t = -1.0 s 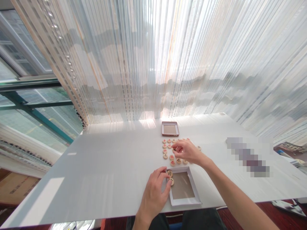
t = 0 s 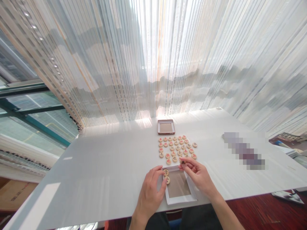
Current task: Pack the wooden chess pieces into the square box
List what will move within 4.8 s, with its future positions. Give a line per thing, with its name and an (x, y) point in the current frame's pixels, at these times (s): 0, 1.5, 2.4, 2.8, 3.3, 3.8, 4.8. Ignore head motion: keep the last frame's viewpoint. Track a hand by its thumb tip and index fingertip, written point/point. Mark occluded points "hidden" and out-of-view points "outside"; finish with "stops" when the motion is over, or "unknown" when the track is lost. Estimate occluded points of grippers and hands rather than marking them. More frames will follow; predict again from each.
round wooden chess piece, black 象: (182, 163) (186, 168) (173, 182) (170, 186) (168, 189) stops
right hand: (183, 165)/(179, 159) (186, 168)/(184, 165) (174, 181)/(171, 183) (172, 185)/(168, 187) (171, 186)/(171, 191) (170, 185)/(172, 190) (175, 183)/(176, 190)

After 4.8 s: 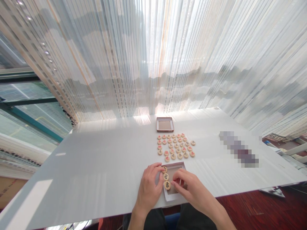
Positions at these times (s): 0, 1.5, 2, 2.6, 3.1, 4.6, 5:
round wooden chess piece, black 马: (160, 152) (160, 152) (160, 152) (160, 152) (160, 153) (157, 173) (158, 168)
left hand: (161, 174)/(166, 171) (166, 181)/(171, 175) (166, 180)/(172, 176) (159, 166)/(162, 162) (159, 157)/(164, 153) (161, 175)/(161, 172) (159, 165)/(161, 162)
right hand: (174, 180)/(176, 186) (186, 170)/(185, 170) stops

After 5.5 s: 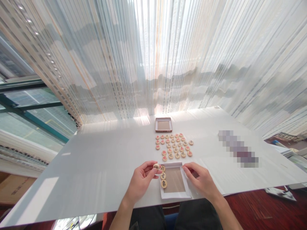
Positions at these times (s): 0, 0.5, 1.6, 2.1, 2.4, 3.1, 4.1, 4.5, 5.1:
round wooden chess piece, black 马: (156, 167) (167, 179) (175, 171) (180, 168) (171, 178) (168, 181) (163, 192) stops
left hand: (157, 167)/(158, 163) (169, 182)/(169, 177) (155, 195)/(166, 183) (158, 199)/(166, 183) (159, 199)/(167, 184) (158, 199)/(166, 185) (159, 198)/(165, 187) (160, 198)/(165, 185) (161, 199)/(164, 181)
right hand: (185, 168)/(184, 170) (173, 183)/(169, 181) (178, 173)/(177, 171) (184, 169)/(182, 167) (175, 179)/(174, 178) (168, 180)/(168, 181) (166, 188)/(167, 194) (167, 189)/(167, 192) (167, 182)/(168, 185)

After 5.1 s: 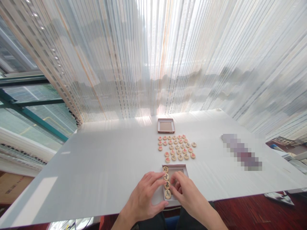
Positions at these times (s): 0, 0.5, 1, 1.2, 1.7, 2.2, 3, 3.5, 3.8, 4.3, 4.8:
round wooden chess piece, black 士: (185, 151) (185, 151) (185, 151) (185, 151) (185, 151) (184, 149) (183, 145) (183, 160) (182, 167) (184, 166) (185, 162)
left hand: (165, 202)/(168, 184) (165, 198)/(167, 183) (165, 197)/(166, 183) (163, 193)/(165, 182) (160, 189)/(166, 181) (160, 189)/(165, 182) (160, 189)/(165, 182) (171, 202)/(173, 186) (176, 200)/(176, 188) (175, 200)/(175, 191) (176, 205)/(171, 192)
right hand: (171, 184)/(172, 187) (171, 184)/(170, 188) (176, 179)/(174, 182) (185, 173)/(183, 173) (186, 170)/(185, 169) (184, 145)/(183, 146) (182, 144)/(183, 144) (184, 163)/(184, 158) (183, 171)/(181, 167) (184, 169)/(183, 165) (186, 166)/(183, 161)

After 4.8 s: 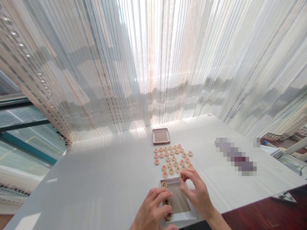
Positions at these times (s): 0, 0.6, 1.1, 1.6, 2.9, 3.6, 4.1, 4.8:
round wooden chess piece, black 士: (182, 176) (167, 149) (164, 156) (165, 155) (166, 156) (171, 152) (171, 151) (168, 156)
left hand: (178, 229)/(171, 214) (163, 151)/(163, 150) (162, 155)/(163, 154) (165, 159)/(163, 155) (166, 161)/(166, 156) (165, 183)/(163, 180) (164, 177)/(162, 178) (161, 165)/(163, 168)
right hand: (183, 180)/(180, 175) (169, 153)/(165, 149) (168, 158)/(164, 152) (169, 159)/(164, 153) (168, 160)/(165, 155) (172, 153)/(170, 151) (172, 153)/(169, 150) (169, 157)/(166, 155)

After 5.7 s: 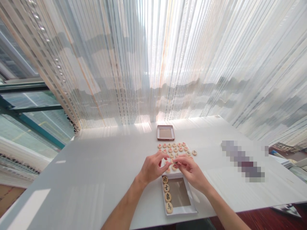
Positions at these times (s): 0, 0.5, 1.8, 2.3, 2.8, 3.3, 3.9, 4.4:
round wooden chess piece, black 士: (174, 162) (174, 167) hidden hidden (170, 178) stops
left hand: (169, 163)/(169, 160) (175, 171)/(177, 165) (175, 184)/(175, 183) (174, 181)/(174, 180) (175, 184)/(173, 174) (173, 182)/(173, 174) (164, 161)/(164, 164) (164, 162)/(164, 165)
right hand: (178, 164)/(173, 161) (178, 166)/(177, 166) (184, 176)/(183, 177) (184, 177)/(183, 178) (184, 176)/(183, 177) (185, 176)/(183, 177) (191, 158)/(190, 157) (188, 153)/(188, 155)

